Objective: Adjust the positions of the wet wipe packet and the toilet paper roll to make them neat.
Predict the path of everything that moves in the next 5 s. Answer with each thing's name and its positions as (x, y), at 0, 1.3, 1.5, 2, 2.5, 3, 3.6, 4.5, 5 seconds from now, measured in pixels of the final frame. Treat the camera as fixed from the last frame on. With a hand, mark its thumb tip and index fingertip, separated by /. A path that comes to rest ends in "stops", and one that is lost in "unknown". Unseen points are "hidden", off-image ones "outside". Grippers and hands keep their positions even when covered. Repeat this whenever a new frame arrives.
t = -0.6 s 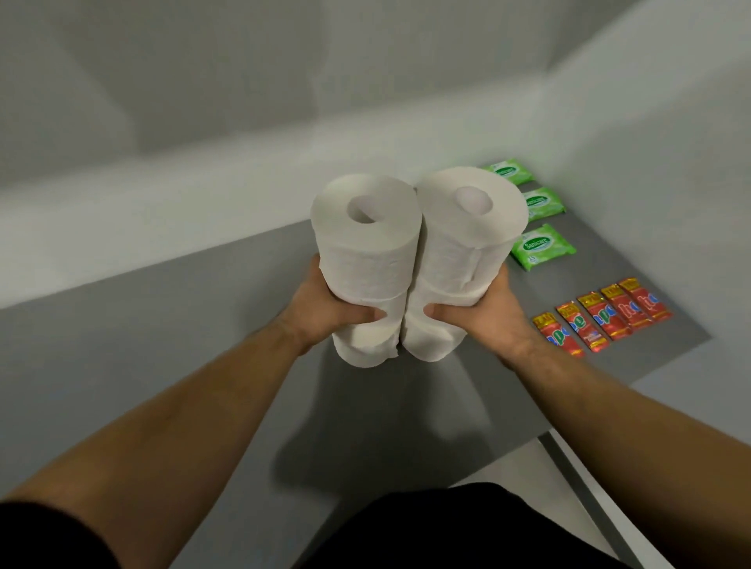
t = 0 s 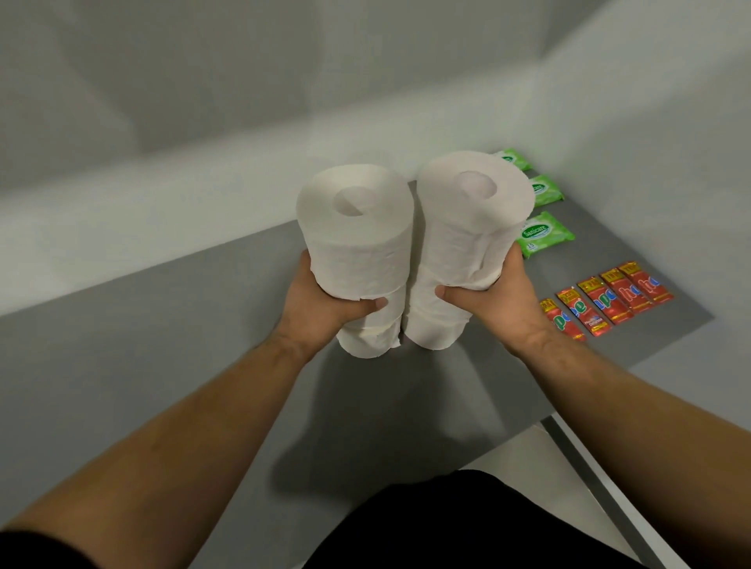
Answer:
white toilet paper roll: (356, 231) (362, 237) (361, 236) (356, 206) (362, 226) (361, 229) (358, 228) (338, 219) (273, 174)
white toilet paper roll: (472, 218) (468, 228) (467, 227) (474, 198) (465, 222) (466, 226) (465, 225) (437, 210) (360, 152)
white toilet paper roll: (364, 305) (365, 304) (367, 289) (367, 289) (367, 289) (367, 295) (363, 295) (355, 268) (309, 222)
white toilet paper roll: (451, 292) (445, 301) (446, 289) (446, 289) (446, 289) (445, 292) (445, 292) (431, 268) (370, 207)
white toilet paper roll: (368, 339) (368, 339) (368, 339) (368, 339) (368, 339) (368, 339) (368, 339) (366, 301) (324, 256)
white toilet paper roll: (433, 330) (433, 330) (433, 330) (433, 330) (433, 330) (433, 330) (433, 330) (422, 298) (371, 242)
left hand: (386, 301)/(340, 244) (385, 334)/(347, 265) (382, 329)/(332, 238) (384, 237)/(323, 162) (390, 259)/(325, 186) (396, 298)/(336, 221) (392, 318)/(338, 245) (380, 300)/(332, 253) (329, 254)/(285, 220)
right hand: (438, 289)/(485, 237) (428, 328)/(470, 261) (443, 313)/(488, 232) (447, 223)/(515, 156) (433, 263)/(505, 188) (428, 293)/(495, 214) (426, 304)/(477, 237) (428, 294)/(450, 245) (370, 230)/(386, 196)

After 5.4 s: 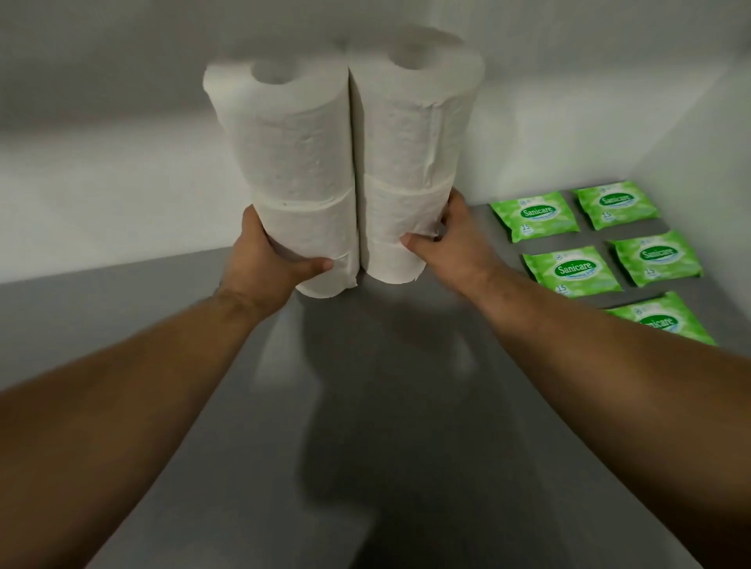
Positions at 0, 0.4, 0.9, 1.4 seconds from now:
white toilet paper roll: (285, 129) (282, 113) (334, 110) (335, 106)
white toilet paper roll: (414, 111) (410, 100) (458, 99) (456, 96)
white toilet paper roll: (309, 229) (306, 214) (348, 209) (351, 208)
white toilet paper roll: (405, 211) (399, 199) (438, 197) (441, 194)
white toilet paper roll: (324, 275) (321, 260) (356, 255) (358, 256)
white toilet paper roll: (395, 260) (390, 247) (423, 245) (426, 244)
left hand: (336, 261)/(275, 200) (335, 248)/(277, 190) (369, 241)/(317, 184) (364, 245)/(313, 190)
right hand: (398, 235)/(432, 188) (396, 222)/(427, 176) (438, 222)/(466, 177) (440, 224)/(457, 208)

